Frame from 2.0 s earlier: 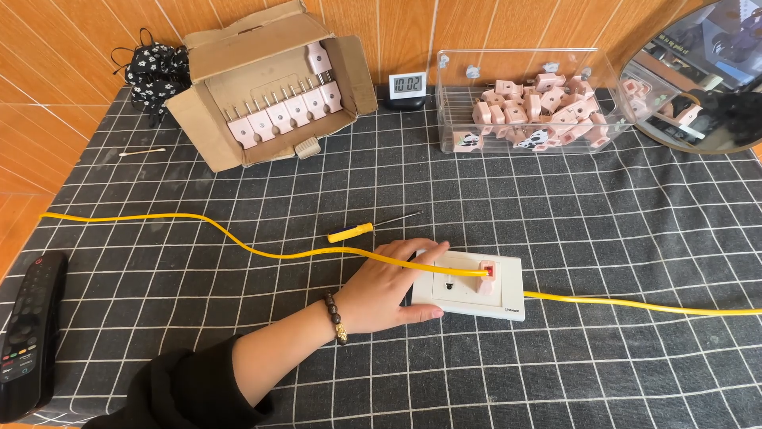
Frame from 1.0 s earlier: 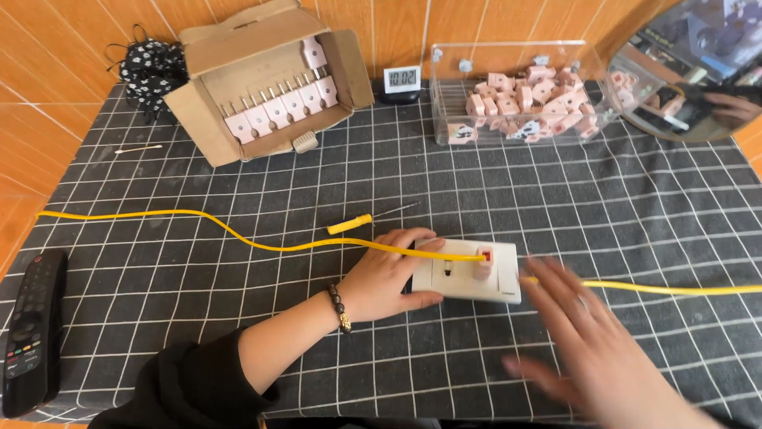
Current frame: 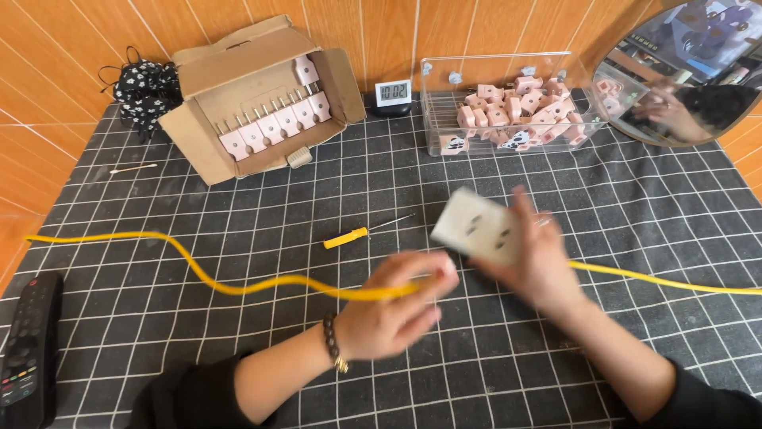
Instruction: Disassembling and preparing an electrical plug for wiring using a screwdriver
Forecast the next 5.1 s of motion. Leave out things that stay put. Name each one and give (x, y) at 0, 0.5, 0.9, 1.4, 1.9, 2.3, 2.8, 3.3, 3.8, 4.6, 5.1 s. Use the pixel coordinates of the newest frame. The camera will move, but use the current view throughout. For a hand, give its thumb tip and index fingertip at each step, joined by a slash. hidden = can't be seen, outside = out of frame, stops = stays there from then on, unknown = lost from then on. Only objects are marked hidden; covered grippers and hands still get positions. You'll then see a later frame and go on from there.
white power strip: (482, 230) (537, 215) stops
yellow-handled screwdriver: (362, 232) (362, 232) (362, 232) (362, 232) (390, 225) (390, 237) (395, 246) stops
yellow cable: (232, 291) (217, 250) (215, 247) (231, 232) (233, 232) (233, 232) (238, 236) stops
pink plug body: (443, 274) (432, 253) (454, 255) (452, 239) (457, 229) (455, 230) (464, 233) stops
left hand: (438, 311)/(453, 275) (418, 274)/(417, 236) (436, 307)/(447, 257) (362, 238)/(360, 220) (386, 234)/(393, 218) (385, 245)/(402, 238) (390, 247)/(399, 239) (392, 248)/(402, 229) (389, 245)/(401, 224) (388, 245)/(401, 228) (382, 237)/(393, 235)
right hand: (478, 267)/(521, 191) (487, 268)/(496, 249) (465, 229)/(446, 255) (462, 228)/(441, 210) (472, 222)/(449, 205) (468, 225)/(449, 207) (461, 236)/(463, 214) (458, 231)/(461, 213) (458, 232)/(461, 215) (455, 234)/(459, 216) (452, 239)/(462, 220)

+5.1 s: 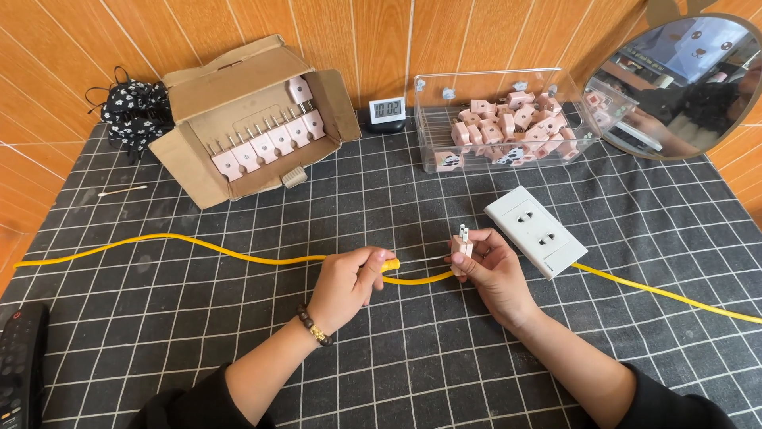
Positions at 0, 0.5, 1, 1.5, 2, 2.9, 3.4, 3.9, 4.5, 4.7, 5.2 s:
yellow-handled screwdriver: (392, 263) (394, 263) (394, 258) (393, 260) (390, 264) (392, 264) (389, 313) (384, 315) (384, 308) (383, 307) (383, 291)
pink plug body: (461, 253) (461, 252) (463, 252) (463, 252) (459, 253) (474, 258) (466, 264) (487, 245) (486, 247) (489, 247) hidden
metal plug prong: hidden hidden hidden hidden hidden hidden hidden (468, 246) (456, 225) (455, 225) (464, 244)
left hand: (382, 257)/(393, 254) (391, 264)/(398, 250) (390, 264)/(398, 245) (387, 258)/(394, 249) (382, 256)/(391, 256) (384, 262)/(396, 252) (406, 294)/(404, 286) (409, 295)/(409, 289) (409, 291)/(410, 282) (407, 292)/(410, 283) (407, 293)/(398, 264)
right hand: (453, 255)/(461, 236) (453, 256)/(461, 237) (453, 255)/(461, 236) (454, 255)/(461, 237) (452, 254)/(458, 235) (466, 239)/(468, 240) (470, 235)/(445, 237) (495, 216)/(483, 210) (470, 242)/(481, 200) (473, 237)/(464, 213) (469, 244)/(458, 237)

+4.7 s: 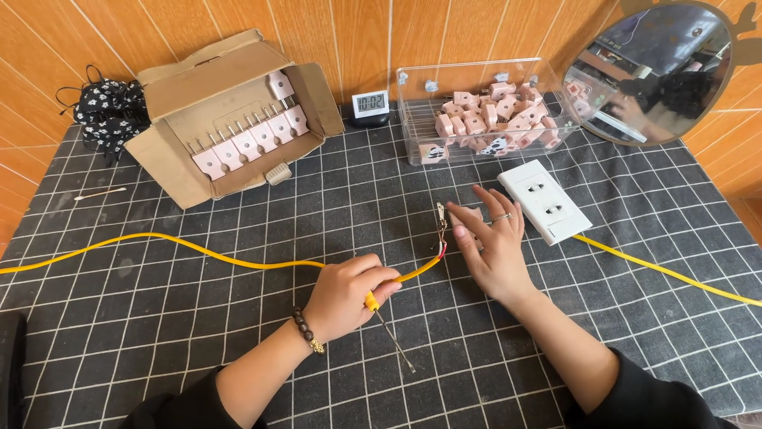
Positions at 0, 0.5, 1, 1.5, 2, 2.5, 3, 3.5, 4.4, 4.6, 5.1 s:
yellow-handled screwdriver: (373, 303) (372, 286) (380, 258) (381, 258) (385, 258) (384, 255) (383, 257) (385, 271) (392, 301) stops
metal plug prong: (442, 218) (452, 236) (452, 238) (449, 236) (454, 237) (454, 238) (454, 240) (450, 241) (451, 239) (439, 235) (438, 237)
left hand: (396, 286)/(398, 277) (396, 287)/(386, 258) (387, 266)/(385, 247) (380, 264)/(385, 248) (375, 264)/(389, 250) (373, 260)/(387, 248) (373, 262)/(387, 251) (368, 255)/(382, 253) (394, 296)/(396, 283) (392, 293)/(396, 284) (392, 290)/(397, 280)
right hand: (460, 228)/(451, 206) (456, 236)/(445, 230) (459, 231)/(453, 229) (454, 235)/(452, 228) (458, 233)/(457, 230) (458, 236)/(453, 233) (458, 236)/(454, 233) (445, 247)/(445, 244) (455, 236)/(449, 237) (460, 230)/(457, 230) (439, 260)/(441, 252)

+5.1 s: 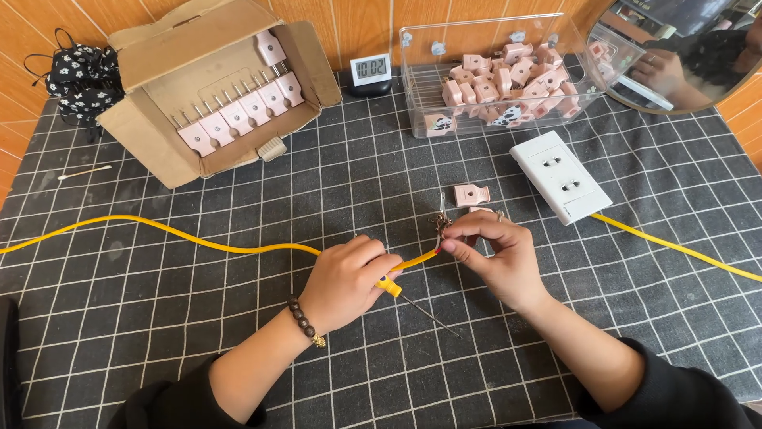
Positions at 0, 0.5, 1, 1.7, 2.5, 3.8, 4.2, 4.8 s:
yellow-handled screwdriver: (394, 290) (396, 290) (394, 290) (376, 271) (380, 278) (385, 291) (369, 231) (374, 237)
left hand: (393, 274)/(399, 263) (394, 273)/(400, 265) (393, 274)/(400, 264) (380, 260)/(387, 251) (382, 268)/(389, 256) (395, 281)/(402, 258) (368, 243)/(377, 218) (365, 246)/(392, 230)
right hand: (443, 243)/(446, 234) (442, 240)/(445, 235) (455, 235)/(454, 233) (455, 237)/(450, 245) (462, 226)/(450, 241) (460, 224)/(449, 219) (459, 221)/(448, 215) (459, 218)/(452, 212)

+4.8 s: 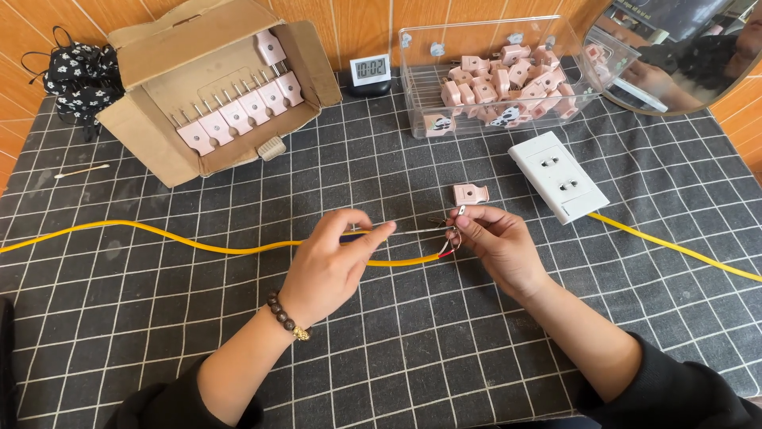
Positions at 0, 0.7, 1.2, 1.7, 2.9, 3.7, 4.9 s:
yellow-handled screwdriver: (376, 235) (386, 235) (384, 240) (373, 238) (362, 221) (404, 294) (408, 295)
yellow cable: (226, 250) (224, 244) (233, 244) (230, 244) (199, 225) (194, 216) (194, 216)
pink plug body: (485, 215) (485, 215) (485, 215) (485, 215) (485, 215) (485, 215) (441, 278)
metal plug prong: (460, 218) (463, 215) (461, 216) (454, 220) (462, 215) (424, 277) (428, 277)
left hand: (367, 243)/(394, 227) (377, 239)/(391, 223) (380, 239)/(387, 230) (381, 246)/(376, 235) (355, 229)/(357, 218) (411, 277)/(416, 272) (413, 275)/(419, 274)
right hand: (460, 216)/(453, 211) (458, 215)/(457, 211) (456, 217)/(454, 211) (450, 224)/(447, 218) (467, 216)/(459, 213) (470, 241)/(471, 207) (422, 291)/(412, 292)

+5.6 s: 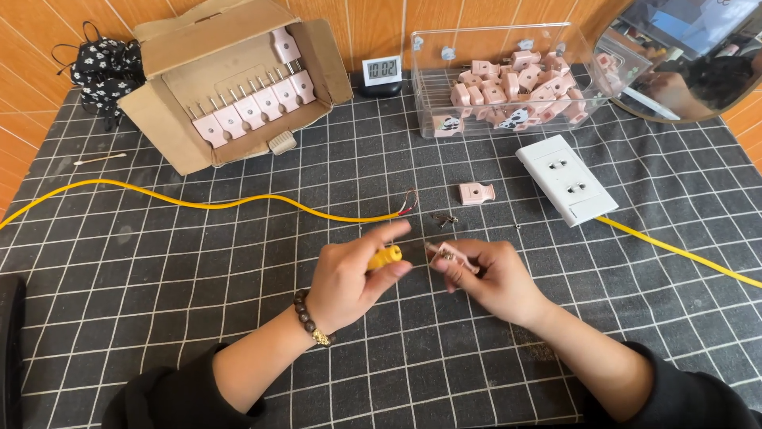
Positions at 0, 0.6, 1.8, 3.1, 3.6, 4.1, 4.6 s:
yellow-handled screwdriver: (391, 254) (403, 252) (405, 265) (403, 243) stops
pink plug body: (456, 259) (484, 229) (476, 238) stops
metal plug prong: (441, 251) (471, 221) (460, 225) stops
left hand: (403, 263)/(406, 227) (400, 260)/(403, 246) (407, 266)/(407, 252) (397, 252)/(410, 244) (389, 249)/(397, 234) (395, 249)/(404, 246) (399, 252)/(410, 247)
right hand: (436, 263)/(430, 265) (467, 228)/(464, 227) (465, 243)/(467, 228) (468, 236)/(470, 224) (465, 239)/(467, 223) (468, 241)/(469, 227) (467, 242)/(469, 231)

